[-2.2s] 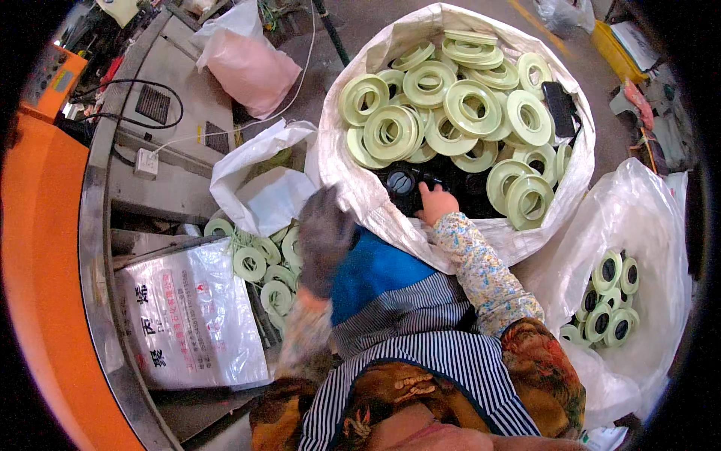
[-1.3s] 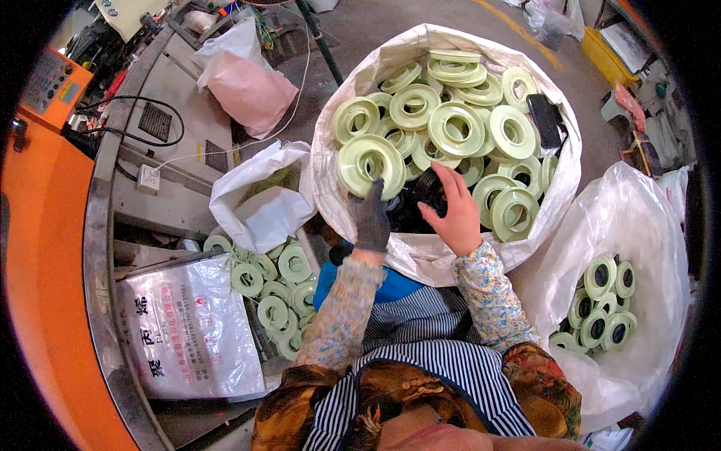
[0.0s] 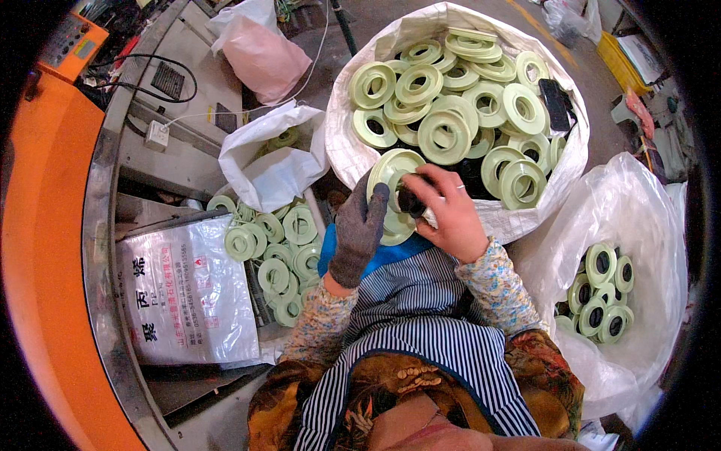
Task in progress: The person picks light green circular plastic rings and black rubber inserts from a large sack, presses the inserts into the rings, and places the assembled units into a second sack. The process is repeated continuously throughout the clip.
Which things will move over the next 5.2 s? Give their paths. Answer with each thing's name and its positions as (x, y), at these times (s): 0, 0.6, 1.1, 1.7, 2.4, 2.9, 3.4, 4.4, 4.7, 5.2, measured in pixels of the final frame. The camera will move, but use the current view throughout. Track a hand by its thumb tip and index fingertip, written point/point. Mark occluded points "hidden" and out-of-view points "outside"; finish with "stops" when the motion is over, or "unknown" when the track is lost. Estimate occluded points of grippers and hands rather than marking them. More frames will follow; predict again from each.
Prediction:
light green plastic ring: (398, 196) (402, 199) (404, 203) (412, 206) (404, 201) (399, 191) (407, 206) (426, 203) (424, 202) (416, 205)
black round insert: (411, 200) (417, 197) (415, 205) (421, 211) (404, 204) (404, 197) hidden hidden hidden hidden
left hand: (384, 190)/(377, 170) (393, 195)/(384, 173) (397, 200)/(385, 177) (407, 202)/(395, 180) (390, 218)/(391, 198) (396, 215)/(400, 190) (408, 230)/(403, 202) (419, 226)/(426, 206) (413, 221)/(419, 199) (412, 221)/(416, 199)
right hand: (422, 220)/(412, 172) (411, 221)/(424, 171) (412, 223)/(421, 185) (417, 229)/(426, 182) (473, 181)/(473, 178) (420, 205)/(434, 204) (415, 232)/(419, 211) (430, 228)/(446, 191) (439, 227)/(443, 191) (431, 227)/(446, 185)

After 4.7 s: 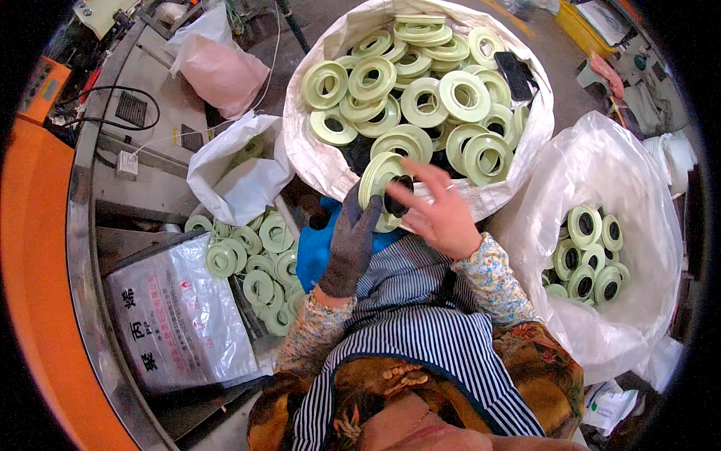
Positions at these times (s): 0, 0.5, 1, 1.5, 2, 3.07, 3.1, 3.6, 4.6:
light green plastic ring: (386, 192) (381, 196) (630, 226) hidden hidden hidden hidden hidden hidden
black round insert: (398, 196) (392, 198) (632, 223) hidden hidden hidden hidden hidden hidden
light green plastic ring: (397, 151) (397, 151) (403, 158) (393, 162) (379, 167) (360, 186) (360, 186) (356, 182) (413, 182)
black round insert: hidden hidden hidden (366, 159) (391, 170) (374, 185) (373, 186) (370, 182) (419, 191)
left hand: (378, 212)/(381, 189) (378, 213)/(378, 190) (391, 157)/(383, 133) (403, 195)/(399, 177) (375, 183)/(369, 158) (358, 209)/(364, 190) (358, 210)/(364, 190) (349, 209)/(356, 187) (408, 216)/(412, 189)
right hand: (405, 214)/(402, 177) (399, 216)/(408, 171) (430, 158)/(418, 153) (366, 138)/(363, 136) (404, 161)/(395, 149) (377, 210)/(370, 165) (376, 210)/(368, 165) (379, 202)/(355, 186) (426, 215)/(421, 181)

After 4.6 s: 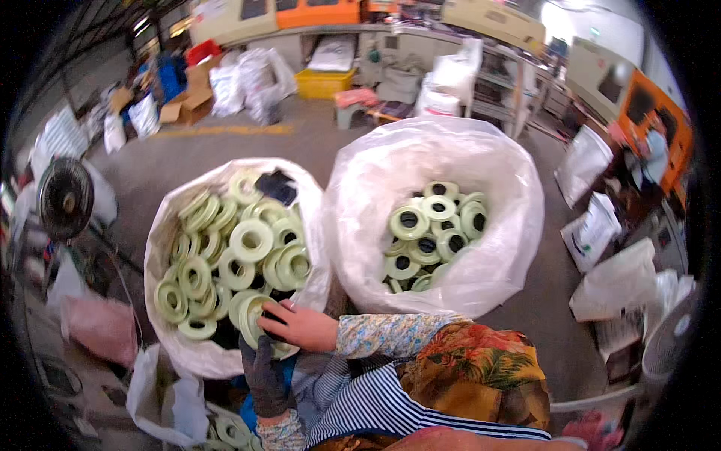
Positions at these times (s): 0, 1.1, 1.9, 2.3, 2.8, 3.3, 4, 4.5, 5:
light green plastic ring: (260, 321) hidden hidden hidden (276, 335) (275, 342) (282, 315) (263, 318) (319, 260)
black round insert: (272, 324) (324, 323) (315, 330) (297, 339) (289, 333) (288, 340) (293, 312) (271, 311) (318, 259)
right hand: (292, 334)/(265, 316) (319, 346)/(300, 304) (315, 353)/(293, 312) (302, 357)/(278, 316) (294, 352)/(271, 314) (291, 358)/(268, 318) (294, 330)/(279, 292) (295, 323)/(282, 284) (327, 265)/(311, 238)

